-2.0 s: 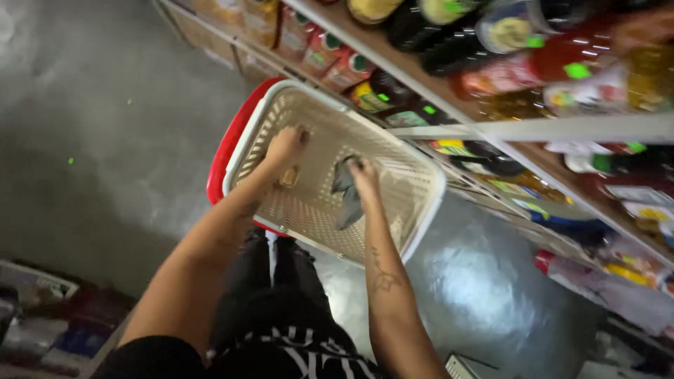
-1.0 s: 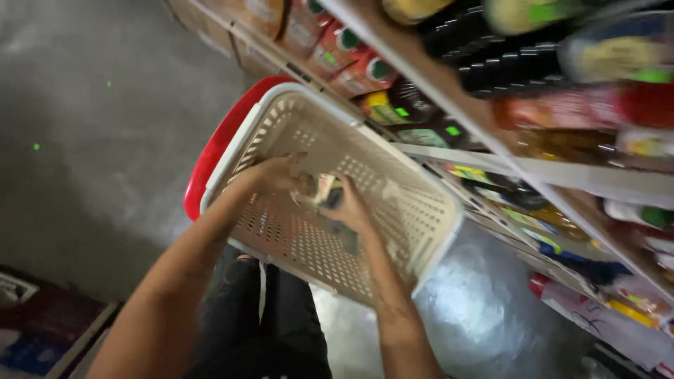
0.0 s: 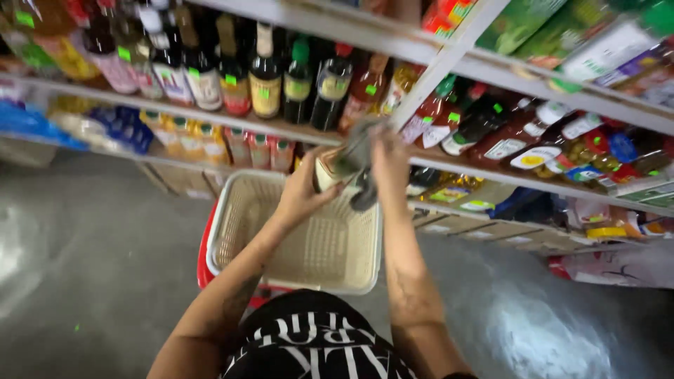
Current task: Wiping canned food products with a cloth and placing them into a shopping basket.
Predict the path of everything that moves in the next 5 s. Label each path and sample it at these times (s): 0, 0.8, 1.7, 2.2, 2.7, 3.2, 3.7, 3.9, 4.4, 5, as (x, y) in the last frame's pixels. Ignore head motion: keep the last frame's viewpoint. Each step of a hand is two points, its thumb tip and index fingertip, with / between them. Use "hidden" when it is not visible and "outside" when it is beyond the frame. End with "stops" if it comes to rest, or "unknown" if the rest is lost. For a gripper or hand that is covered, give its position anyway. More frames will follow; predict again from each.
gray cloth: (361, 158) (336, 174) (353, 134) (344, 132) (330, 173) (362, 93) (366, 175) (376, 196) (483, 36) (464, 19)
cream corned beef can: (333, 171) (315, 149) (328, 119) (336, 102) (357, 114) (338, 102) (338, 106) (371, 124) outside outside
left hand: (341, 184)/(324, 145) (320, 135)/(315, 124) (365, 166)/(358, 134) (321, 97)/(359, 101) (346, 96)/(351, 85) (318, 72)/(363, 78) (294, 69)/(352, 71) (341, 85)/(372, 80) (464, 10)/outside outside
right hand: (383, 123)/(379, 130) (353, 138)/(366, 106) (362, 144)/(361, 146) (336, 162)/(333, 144) (409, 130)/(384, 104) (342, 125)/(343, 93) (385, 131)/(385, 117) (364, 148)/(388, 113) (456, 20)/outside (440, 11)/outside

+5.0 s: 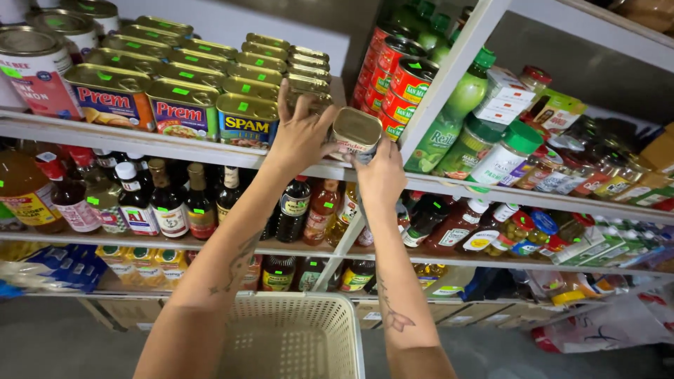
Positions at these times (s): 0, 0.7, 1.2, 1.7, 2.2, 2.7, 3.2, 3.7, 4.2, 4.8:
gray cloth: (363, 159) (356, 150) (354, 145) (348, 153) (357, 198) outside (270, 361) (264, 320) (290, 244) (257, 235)
cream corned beef can: (355, 135) (343, 137) (341, 133) (336, 132) hidden hidden hidden hidden (315, 122) (315, 122)
cream corned beef can: hidden hidden hidden hidden hidden hidden (233, 377) (240, 306) (253, 260) (242, 225)
left hand: (342, 148)/(334, 108) (337, 147)/(339, 114) (333, 135)/(336, 115) (331, 138)/(332, 117) unknown
right hand: (346, 156)/(383, 132) (351, 157)/(368, 124) (352, 158)/(363, 125) (350, 163)/(360, 124) (368, 184)/(376, 165) (253, 361)/(260, 358) (272, 347)/(268, 347) (274, 289)/(263, 297) (295, 239)/(292, 233) (252, 244)/(271, 219)

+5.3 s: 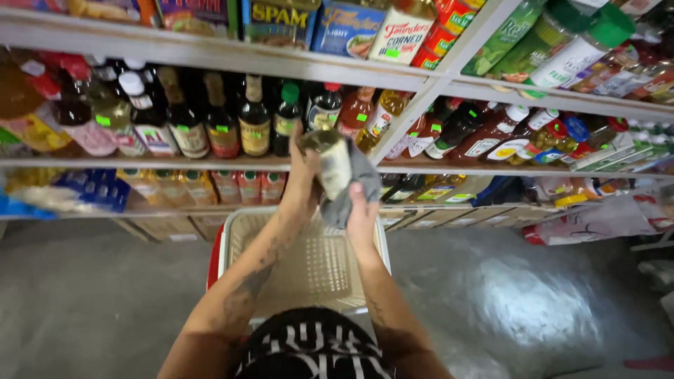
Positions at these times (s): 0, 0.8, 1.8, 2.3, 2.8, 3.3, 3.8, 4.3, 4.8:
gray cloth: (353, 189) (363, 152) (353, 148) (371, 152) (402, 143) (360, 136) (365, 149) (392, 135) (487, 17)
cream corned beef can: (330, 163) (350, 192) (348, 169) (335, 129) (342, 152) (345, 161) (328, 131) (354, 143) outside
left hand: (314, 146)/(300, 125) (352, 181)/(353, 169) (359, 184)/(349, 146) (330, 138)/(341, 130) (354, 157)/(335, 132) (350, 179)/(338, 138) (326, 131)/(333, 126) (352, 136)/(342, 123) outside
right hand: (364, 181)/(359, 163) (359, 147)/(363, 148) (367, 147)/(356, 132) (354, 174)/(360, 149) (414, 133)/(420, 122) (359, 150)/(364, 147) (381, 161)/(380, 144) (405, 126)/(407, 115) outside

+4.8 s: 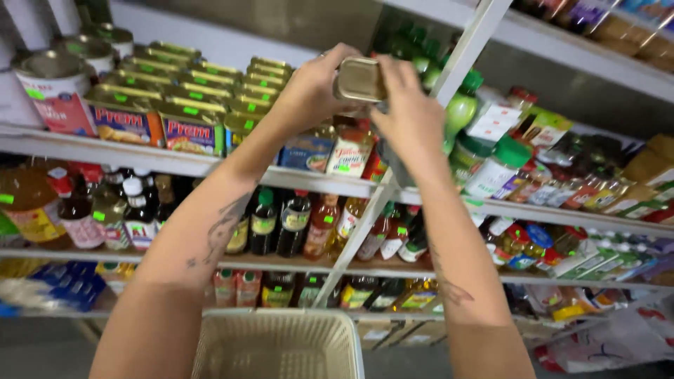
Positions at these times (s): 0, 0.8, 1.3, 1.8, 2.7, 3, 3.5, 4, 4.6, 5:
gray cloth: (394, 163) (416, 111) (420, 100) (417, 101) (416, 110) (412, 162) (401, 162) (359, 195) (363, 166) (342, 251)
cream corned beef can: (350, 151) (350, 151) (350, 151) (350, 151) (350, 151) (339, 159) (339, 155) (330, 149) (320, 151) (320, 151)
cream corned beef can: (360, 81) (350, 104) (350, 116) (347, 118) stops
light blue luncheon meat can: (307, 149) (307, 149) (307, 149) (307, 149) (307, 149) (307, 149) (307, 149) (307, 149) (302, 144) (331, 213)
left hand: (364, 110)/(361, 58) (357, 111)/(357, 82) (347, 107)/(350, 79) (353, 107)/(350, 87) (350, 127)/(340, 118) (338, 168)/(353, 132) (332, 161)/(334, 131) (316, 174)/(324, 110) (290, 155)/(299, 134) (301, 230)/(317, 189)
right hand: (374, 116)/(384, 58) (371, 91)/(369, 94) (374, 88)/(373, 90) (370, 89)/(369, 90) (366, 107)/(366, 109) (367, 156)/(364, 154) (360, 150)/(356, 142) (337, 161)/(338, 127) (320, 169)/(317, 140) (327, 236)/(355, 194)

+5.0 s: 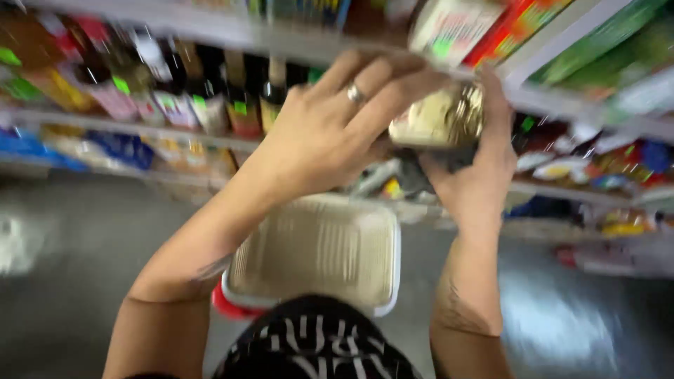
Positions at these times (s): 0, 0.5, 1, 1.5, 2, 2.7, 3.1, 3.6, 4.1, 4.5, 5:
gray cloth: (432, 168) (331, 266) (293, 274) (381, 132) outside outside (348, 221) (333, 269) (296, 261) (358, 113) outside
light blue luncheon meat can: (437, 118) (295, 256) (271, 249) (270, 242) stops
red-orange luncheon meat can: hidden hidden hidden outside outside outside (333, 198) (293, 257) (266, 234) (273, 201) (273, 201)
left hand: (381, 132)/(428, 74) (289, 266)/(294, 241) (293, 244)/(293, 233) (349, 109)/(358, 86) outside outside (324, 212)/(331, 182) (287, 264)/(287, 246) (282, 248)/(274, 229) (309, 114)/(323, 90) outside
right hand: (413, 140)/(479, 85) (312, 262)/(306, 247) (288, 266)/(288, 260) (374, 130)/(375, 118) outside outside (340, 216)/(346, 185) (302, 253)/(300, 245) (296, 248)/(295, 243) (353, 94)/(355, 88) outside

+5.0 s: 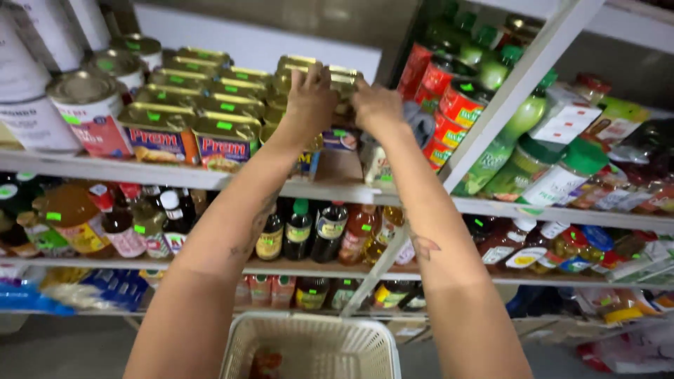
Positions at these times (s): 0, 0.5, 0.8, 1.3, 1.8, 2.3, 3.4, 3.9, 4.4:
gray cloth: (418, 123) (414, 129) (398, 135) (401, 105) (361, 295) outside outside hidden hidden
dark blue luncheon meat can: (339, 132) (341, 130) (350, 107) (377, 69) (431, 221) outside (310, 368) hidden hidden
dark blue luncheon meat can: hidden hidden hidden (336, 123) (323, 167) outside hidden hidden hidden
left hand: (329, 103)/(330, 95) (326, 98)/(334, 90) (327, 93)/(332, 84) (354, 122)/(357, 86) (332, 176)/(321, 148) outside/(283, 362) (305, 375)/(303, 363) (330, 157)/(335, 154) (320, 66)/(322, 65)
right hand: (364, 105)/(360, 98) (353, 133)/(355, 111) (358, 120)/(378, 90) (377, 92)/(417, 80) (421, 248)/(475, 227) outside/(339, 354) (312, 362)/(317, 357) (357, 175)/(359, 170) (349, 91)/(336, 72)

